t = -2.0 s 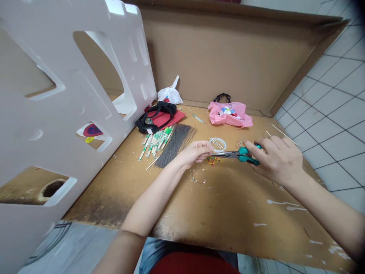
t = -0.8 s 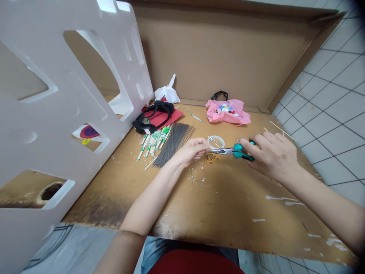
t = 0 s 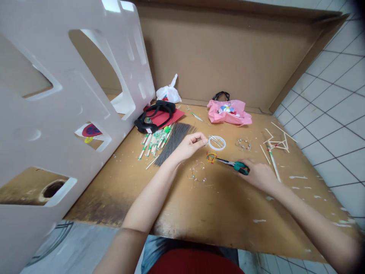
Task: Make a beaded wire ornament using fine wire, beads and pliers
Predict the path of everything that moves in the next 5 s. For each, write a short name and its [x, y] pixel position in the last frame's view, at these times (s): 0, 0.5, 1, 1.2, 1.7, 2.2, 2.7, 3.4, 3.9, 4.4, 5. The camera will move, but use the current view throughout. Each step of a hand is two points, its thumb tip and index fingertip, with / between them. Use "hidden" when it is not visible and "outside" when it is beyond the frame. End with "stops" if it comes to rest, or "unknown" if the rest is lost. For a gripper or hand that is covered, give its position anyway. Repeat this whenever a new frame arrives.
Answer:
green-handled needle-nose pliers: [234, 165] [233, 172] stops
beaded wire ornament: [198, 174] [198, 174] [198, 174] [198, 174] [201, 166] [210, 157] [211, 157] [213, 159] [210, 161] [207, 156] [207, 155]
left hand: [209, 141]/[204, 145] [216, 153]/[211, 158] [210, 157]/[208, 159] [206, 165]/[204, 160] [204, 157]/[204, 160] [210, 142]/[212, 147] [213, 144]/[211, 150] [217, 157]/[220, 152] [214, 143]/[212, 148] [209, 138]/[207, 140] [208, 141]/[210, 141]
right hand: [237, 171]/[238, 164] [235, 172]/[234, 165] [213, 156]/[212, 159] [218, 156]/[217, 157] [223, 152]/[221, 154] [226, 151]/[223, 152] [224, 151]/[221, 153] [225, 154]/[220, 156] [225, 148]/[219, 147] [215, 155]/[210, 157] [221, 149]/[214, 150]

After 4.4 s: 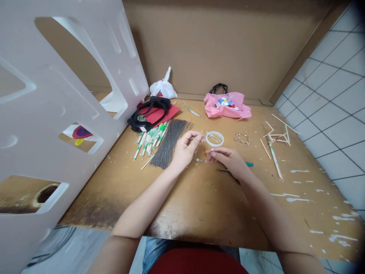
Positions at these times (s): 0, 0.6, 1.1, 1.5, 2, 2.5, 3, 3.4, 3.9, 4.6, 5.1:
green-handled needle-nose pliers: [231, 170] [231, 170] [231, 170] [231, 170] [231, 170] [231, 170] [232, 169] [233, 168] [242, 167] [237, 169] [237, 171]
beaded wire ornament: [202, 154] [203, 153] [207, 157] [208, 158] [206, 160] [202, 161] [200, 167] [196, 177] [194, 171] [196, 176] [196, 175]
left hand: [203, 135]/[202, 138] [203, 138]/[205, 138] [205, 143]/[207, 145] [209, 148]/[210, 150] [208, 142]/[207, 148] [204, 137]/[204, 145] [205, 139]/[204, 148] [205, 145]/[201, 153] [208, 143]/[204, 152] [209, 149]/[207, 157] [209, 150]/[207, 158]
right hand: [211, 153]/[206, 154] [217, 146]/[210, 147] [217, 148]/[213, 149] [217, 153]/[216, 153] [217, 154]/[209, 149] [214, 154]/[207, 148] [242, 185]/[235, 167] [242, 179]/[238, 167] [248, 183]/[240, 169] [252, 184]/[240, 165] [252, 186]/[241, 168]

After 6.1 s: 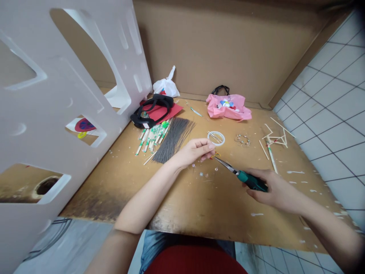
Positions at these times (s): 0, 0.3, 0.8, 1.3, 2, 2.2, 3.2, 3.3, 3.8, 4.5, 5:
green-handled needle-nose pliers: [238, 174] [239, 173] [238, 171] [238, 166] [234, 171] [233, 167] [236, 164] [236, 164] [236, 164] [237, 165] [239, 167]
beaded wire ornament: [204, 168] [203, 168] [204, 168] [208, 166] [207, 167] [208, 153] [215, 155] [215, 156] [217, 158] stops
left hand: [217, 146]/[212, 154] [212, 143]/[207, 151] [211, 142]/[210, 151] [212, 139]/[219, 151] [219, 150]/[221, 156] [217, 153]/[218, 144] [216, 144]/[216, 150] [216, 144]/[216, 150] [216, 145]/[215, 151] [218, 146]/[215, 153] [219, 147]/[218, 154]
right hand: [250, 189]/[240, 182] [253, 188]/[241, 181] [252, 187]/[240, 179] [251, 182]/[241, 172] [246, 185]/[236, 176] [241, 182]/[234, 169] [241, 178]/[240, 165] [240, 178]/[240, 163] [240, 176]/[241, 160] [242, 175]/[246, 162] [244, 179]/[247, 164]

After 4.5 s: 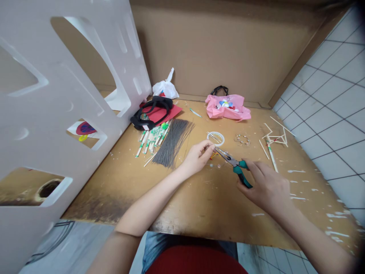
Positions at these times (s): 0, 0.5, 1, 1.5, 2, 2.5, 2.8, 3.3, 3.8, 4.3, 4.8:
green-handled needle-nose pliers: [236, 164] [237, 166] [251, 164] [244, 162] [245, 163] [247, 162] [247, 163] [243, 169] [246, 169] stops
beaded wire ornament: [217, 158] [217, 160] [219, 165] [217, 165] [217, 166] [217, 164] [215, 158] [214, 155] [214, 158] [213, 155] [214, 160]
left hand: [216, 146]/[214, 153] [217, 147]/[216, 154] [218, 149]/[216, 156] [218, 150]/[217, 158] [219, 149]/[217, 159] [217, 151]/[217, 158] [212, 142]/[212, 151] [209, 139]/[214, 146] [214, 145]/[216, 154] [211, 144]/[212, 148] [214, 147]/[213, 146]
right hand: [241, 175]/[244, 162] [243, 178]/[246, 163] [261, 179]/[255, 161] [256, 174]/[252, 158] [257, 175]/[254, 161] [260, 176]/[253, 158] [254, 175]/[250, 161] [245, 178]/[244, 165] [222, 148]/[220, 151] [220, 144]/[218, 153] [217, 142]/[215, 151]

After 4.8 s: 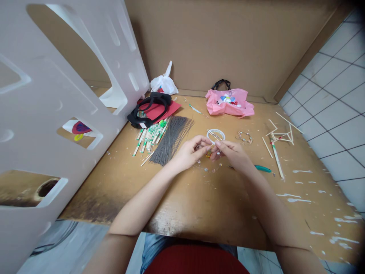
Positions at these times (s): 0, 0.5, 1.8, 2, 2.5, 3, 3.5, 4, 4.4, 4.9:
beaded wire ornament: [211, 161] [209, 165] [217, 160] [215, 160] [211, 157] [212, 159] [210, 156] [209, 155] [204, 150] [200, 148]
left hand: [212, 148]/[211, 145] [210, 145]/[206, 148] [210, 148]/[208, 148] [210, 149]/[209, 152] [207, 146]/[205, 149] [208, 146]/[206, 149] [209, 144]/[208, 147] [206, 142]/[203, 146] [200, 136]/[199, 142] [200, 135]/[198, 140]
right hand: [215, 142]/[213, 151] [214, 143]/[211, 149] [219, 144]/[216, 144] [217, 148]/[212, 151] [220, 146]/[220, 147] [219, 147]/[217, 148] [220, 146]/[217, 146] [219, 145]/[216, 146] [222, 141]/[216, 145] [213, 157]/[212, 135]

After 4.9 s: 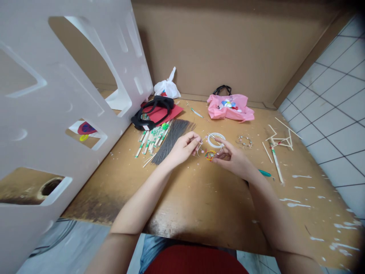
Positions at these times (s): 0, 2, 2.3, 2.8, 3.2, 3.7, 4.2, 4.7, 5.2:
beaded wire ornament: [202, 151] [199, 176] stops
left hand: [202, 138]/[200, 144] [197, 150]/[198, 153] [202, 151]/[203, 151] [203, 153]/[203, 156] [209, 148]/[206, 149] [210, 149]/[207, 146] [209, 150]/[209, 148] [211, 151]/[211, 147] [212, 155]/[209, 156]
right hand: [214, 160]/[214, 138] [219, 144]/[216, 145] [212, 152]/[209, 153] [208, 155]/[208, 158] [210, 150]/[210, 151] [213, 153]/[213, 153] [213, 153]/[214, 153] [214, 155]/[213, 154] [231, 166]/[230, 162]

